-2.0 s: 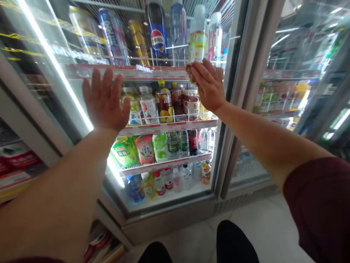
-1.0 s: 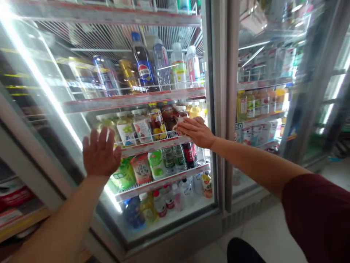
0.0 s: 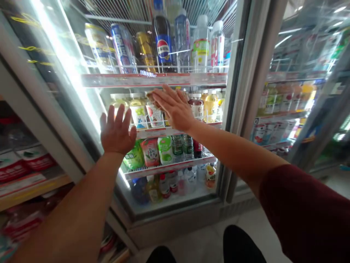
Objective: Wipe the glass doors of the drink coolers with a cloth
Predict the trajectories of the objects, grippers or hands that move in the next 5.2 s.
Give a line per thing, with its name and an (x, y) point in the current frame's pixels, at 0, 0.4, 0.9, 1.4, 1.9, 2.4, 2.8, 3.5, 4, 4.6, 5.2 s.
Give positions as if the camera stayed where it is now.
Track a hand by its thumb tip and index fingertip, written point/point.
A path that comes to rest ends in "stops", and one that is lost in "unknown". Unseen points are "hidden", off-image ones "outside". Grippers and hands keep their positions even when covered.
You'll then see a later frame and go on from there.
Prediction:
pinkish patterned cloth: (156, 99) (149, 126) (132, 121) (145, 123) (159, 131) (155, 143) (129, 131) (124, 160) (138, 151) (145, 129) (163, 118)
left hand: (136, 128)/(130, 110) (137, 128)/(131, 110) (142, 133)/(141, 119) (149, 138)/(139, 117) (161, 138)/(163, 126) (164, 148)/(168, 138) (142, 140)/(140, 126) (134, 164)/(133, 153) (154, 152)/(145, 140) (165, 138)/(160, 124) (175, 131)/(178, 116)
right hand: (167, 111)/(152, 101) (159, 132)/(140, 127) (144, 129)/(127, 107) (201, 115)/(195, 100) (202, 115)/(195, 101) stops

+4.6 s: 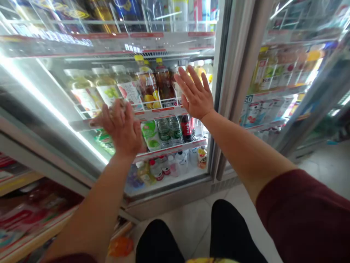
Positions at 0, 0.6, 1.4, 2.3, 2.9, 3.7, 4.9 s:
pinkish patterned cloth: (111, 115) (131, 100) (159, 113) (142, 125) (94, 108) (99, 137) (103, 132)
left hand: (141, 124)/(131, 107) (152, 116)/(152, 97) (169, 126)/(179, 115) (148, 135)/(160, 125) (120, 126)/(120, 109) (113, 145)/(120, 134) (125, 140)/(121, 124)

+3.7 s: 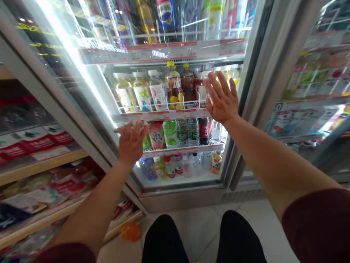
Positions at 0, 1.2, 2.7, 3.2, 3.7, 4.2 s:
pinkish patterned cloth: (131, 128) (136, 124) (155, 100) (147, 101) (129, 106) hidden
left hand: (140, 136)/(147, 127) (151, 134)/(150, 119) (161, 106)/(171, 96) (151, 110)/(161, 99) (140, 114)/(145, 101) unknown

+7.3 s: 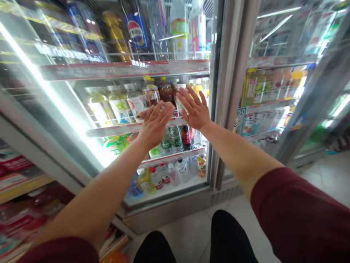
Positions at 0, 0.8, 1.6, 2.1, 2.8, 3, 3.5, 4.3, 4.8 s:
pinkish patterned cloth: (155, 112) (164, 102) (168, 99) (157, 93) (141, 83) (137, 100) (128, 89) (114, 102) (129, 99)
left hand: (161, 120)/(171, 104) (139, 139)/(133, 123) (142, 138)/(137, 122) stops
right hand: (184, 110)/(175, 94) (173, 108)/(161, 105) (175, 102)/(164, 91) (162, 101)/(154, 87) (152, 96)/(139, 83) (149, 104)/(133, 93) (142, 98)/(127, 86) (126, 103)/(109, 96) (146, 104)/(126, 100)

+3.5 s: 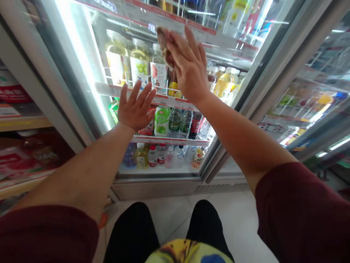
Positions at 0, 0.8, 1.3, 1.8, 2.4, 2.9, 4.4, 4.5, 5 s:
pinkish patterned cloth: (166, 47) (145, 56) (163, 59) (190, 42) (209, 61) (210, 76) (150, 88) (146, 88) (155, 97)
left hand: (157, 111)/(155, 91) (156, 111)/(155, 91) (156, 112)/(154, 92) (156, 112)/(154, 92) (156, 111)/(154, 91) (156, 112)/(155, 91) (154, 113)/(156, 104) (154, 112)/(156, 105) (161, 118)/(158, 105)
right hand: (178, 64)/(164, 43) (159, 63)/(140, 46) (179, 73)/(159, 59) (197, 67)/(184, 49) (211, 80)/(202, 63) (210, 93)/(204, 76) (164, 105)/(153, 83) (159, 107)/(148, 80) (205, 109)/(200, 94)

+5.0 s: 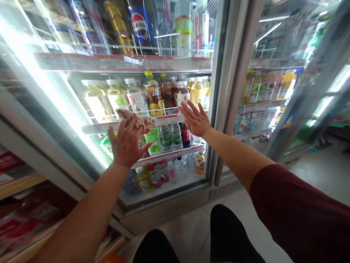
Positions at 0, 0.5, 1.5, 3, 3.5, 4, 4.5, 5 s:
pinkish patterned cloth: (138, 123) (145, 129) (157, 146) (131, 154) (121, 165) (111, 148) (116, 124) (129, 110)
left hand: (149, 140)/(143, 129) (155, 136)/(157, 127) (164, 148)/(169, 140) (140, 155)/(138, 146) (134, 168)/(127, 155) (127, 148)/(116, 134) (126, 131)/(127, 120) (140, 121)/(142, 111)

